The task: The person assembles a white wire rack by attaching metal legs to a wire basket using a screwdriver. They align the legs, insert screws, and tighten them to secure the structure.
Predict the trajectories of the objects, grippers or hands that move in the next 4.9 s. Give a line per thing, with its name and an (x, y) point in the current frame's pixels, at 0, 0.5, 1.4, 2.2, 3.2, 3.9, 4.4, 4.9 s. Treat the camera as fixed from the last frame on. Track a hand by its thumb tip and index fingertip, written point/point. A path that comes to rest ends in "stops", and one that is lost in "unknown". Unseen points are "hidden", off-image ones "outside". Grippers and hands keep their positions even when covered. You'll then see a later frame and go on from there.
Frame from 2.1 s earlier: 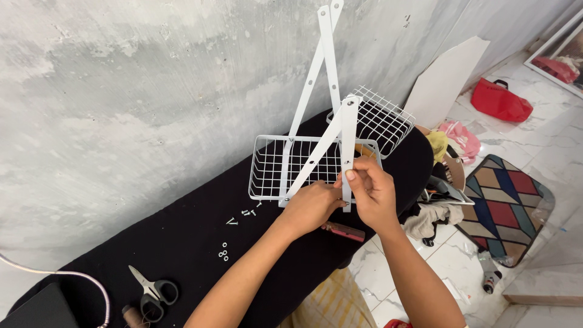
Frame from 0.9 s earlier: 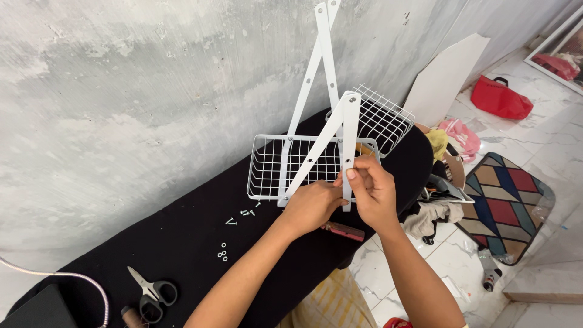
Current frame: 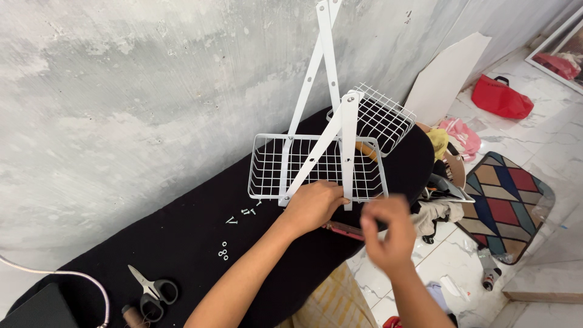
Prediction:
red-handled screwdriver: (335, 228) (339, 230) (377, 246) (362, 250) (353, 248) stops
right hand: (362, 213)/(368, 206) (351, 246)/(350, 227) (391, 270)/(394, 255) (358, 269)/(373, 257) (360, 258)/(351, 247) (363, 265)/(363, 253) (367, 261)/(360, 254) (365, 259)/(351, 246)

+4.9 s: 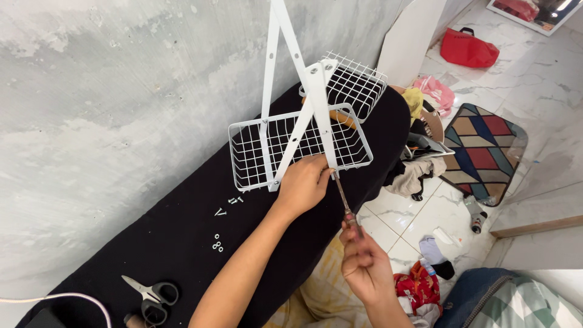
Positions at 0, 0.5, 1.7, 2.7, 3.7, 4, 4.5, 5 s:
white wire basket with metal legs: (297, 143) (297, 143) (299, 141) (299, 139) (309, 137) (314, 141) (300, 138) (301, 137)
red-handled screwdriver: (350, 218) (352, 218) (352, 218) (358, 207) (352, 219) (316, 205) (321, 210) (321, 210)
left hand: (332, 169)/(329, 169) (332, 169)/(327, 170) (333, 169)/(326, 172) (331, 158)/(332, 160) (334, 170)/(328, 160) (317, 128)/(310, 111) (301, 137)/(303, 132) (308, 141)/(307, 138)
right hand: (361, 229)/(345, 219) (355, 234)/(357, 221) (365, 228)/(360, 219) (361, 220)/(366, 206) (362, 228)/(360, 215) (325, 208)/(325, 191) (330, 138)/(327, 135) (327, 140)/(324, 137)

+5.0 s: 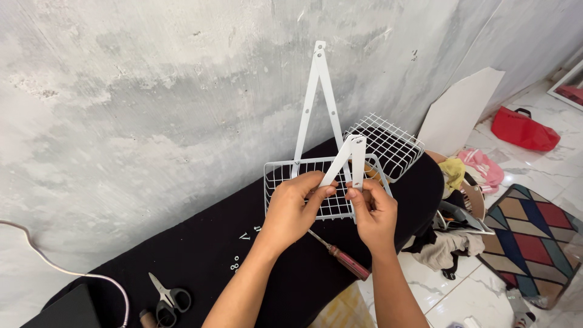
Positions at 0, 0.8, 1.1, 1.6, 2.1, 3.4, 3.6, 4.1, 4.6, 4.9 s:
small white wire basket: (386, 146) (386, 146) (386, 146) (386, 146) (386, 146) (386, 146) (386, 146) (375, 143) (369, 144) (370, 143)
left hand: (333, 187)/(332, 184) (335, 187)/(335, 186) (311, 159)/(320, 153) (319, 96)/(323, 87) (321, 101)/(324, 95) (317, 110)/(313, 88) (300, 128)/(296, 107) (281, 161)/(275, 145) stops
right hand: (351, 189)/(349, 185) (349, 188)/(347, 184) (378, 160)/(376, 149) (333, 102)/(330, 101) (338, 102)/(335, 103) (393, 112)/(396, 105) (414, 136)/(436, 130) (404, 141)/(417, 146) (395, 137)/(408, 149) (406, 134)/(417, 141)

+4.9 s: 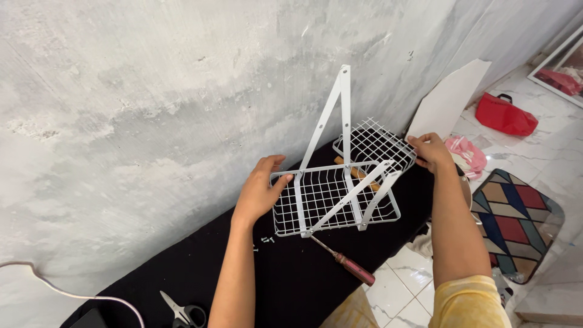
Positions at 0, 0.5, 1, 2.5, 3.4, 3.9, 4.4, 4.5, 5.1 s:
small white wire basket: (374, 149) (376, 149) (392, 135) (348, 154) (319, 158) (323, 157) (338, 159) (344, 156) (353, 160)
left hand: (291, 175)/(283, 157) (291, 177)/(283, 159) (291, 176)/(284, 159) (303, 187)/(301, 159) (284, 183)/(287, 158) (280, 183)/(285, 157) (293, 183)/(298, 155) (305, 180)/(307, 156) (301, 173)/(301, 155)
right hand: (407, 135)/(417, 140) (410, 155)/(407, 154) (434, 126)/(433, 120) (426, 140)/(422, 133) (352, 141)/(351, 138) (366, 131)/(350, 130) (407, 131)/(388, 117) (415, 158)/(404, 138) (359, 206)/(390, 180)

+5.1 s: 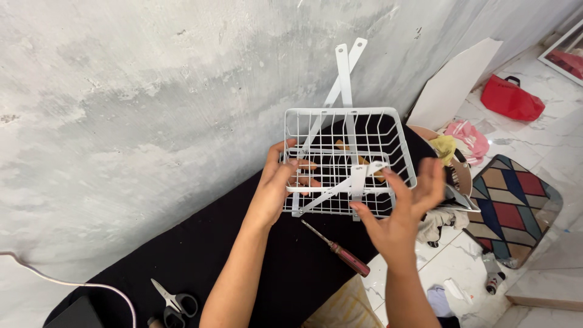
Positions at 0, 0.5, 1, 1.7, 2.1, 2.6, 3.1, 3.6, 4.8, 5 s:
small white wire basket: (348, 151) (349, 153) (344, 155) (339, 157) stops
left hand: (293, 161)/(293, 142) (299, 157)/(268, 135) (329, 198)/(320, 195) (326, 199)/(319, 193) (328, 200)/(318, 195) (332, 200)/(316, 197) (329, 198)/(316, 189) (330, 199)/(316, 190) (326, 201)/(316, 198) (327, 201)/(318, 199)
right hand: (354, 198)/(388, 171) (361, 195)/(372, 193) (361, 195)/(371, 191) (364, 195)/(367, 188) (364, 195)/(370, 187) (364, 195)/(370, 188) (310, 262)/(310, 254) (268, 234)/(267, 230) (335, 203)/(347, 192) (334, 203)/(337, 184)

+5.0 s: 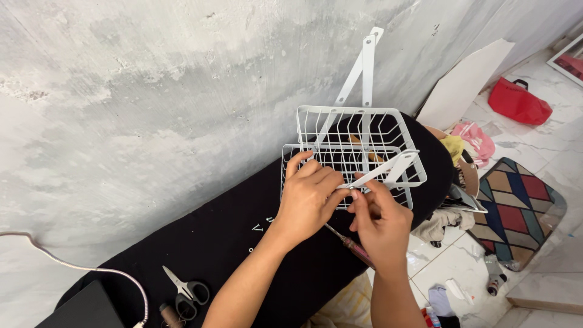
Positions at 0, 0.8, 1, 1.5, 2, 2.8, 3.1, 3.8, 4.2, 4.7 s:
small silver nut: hidden hidden (251, 252) hidden hidden (354, 182) stops
left hand: (348, 191)/(339, 189) (297, 179)/(275, 151) (253, 202)/(248, 202) (254, 249)/(249, 246) (330, 166)/(329, 161) (345, 180)/(346, 180) (346, 182)/(347, 179) (346, 178)/(358, 169) (350, 180)/(358, 168) (349, 182)/(354, 156)
right hand: (354, 194)/(358, 175) (356, 190)/(356, 191) (358, 190)/(355, 188) (357, 189)/(356, 187) (356, 192)/(356, 195) (355, 193)/(356, 194) (355, 192)/(355, 190) stops

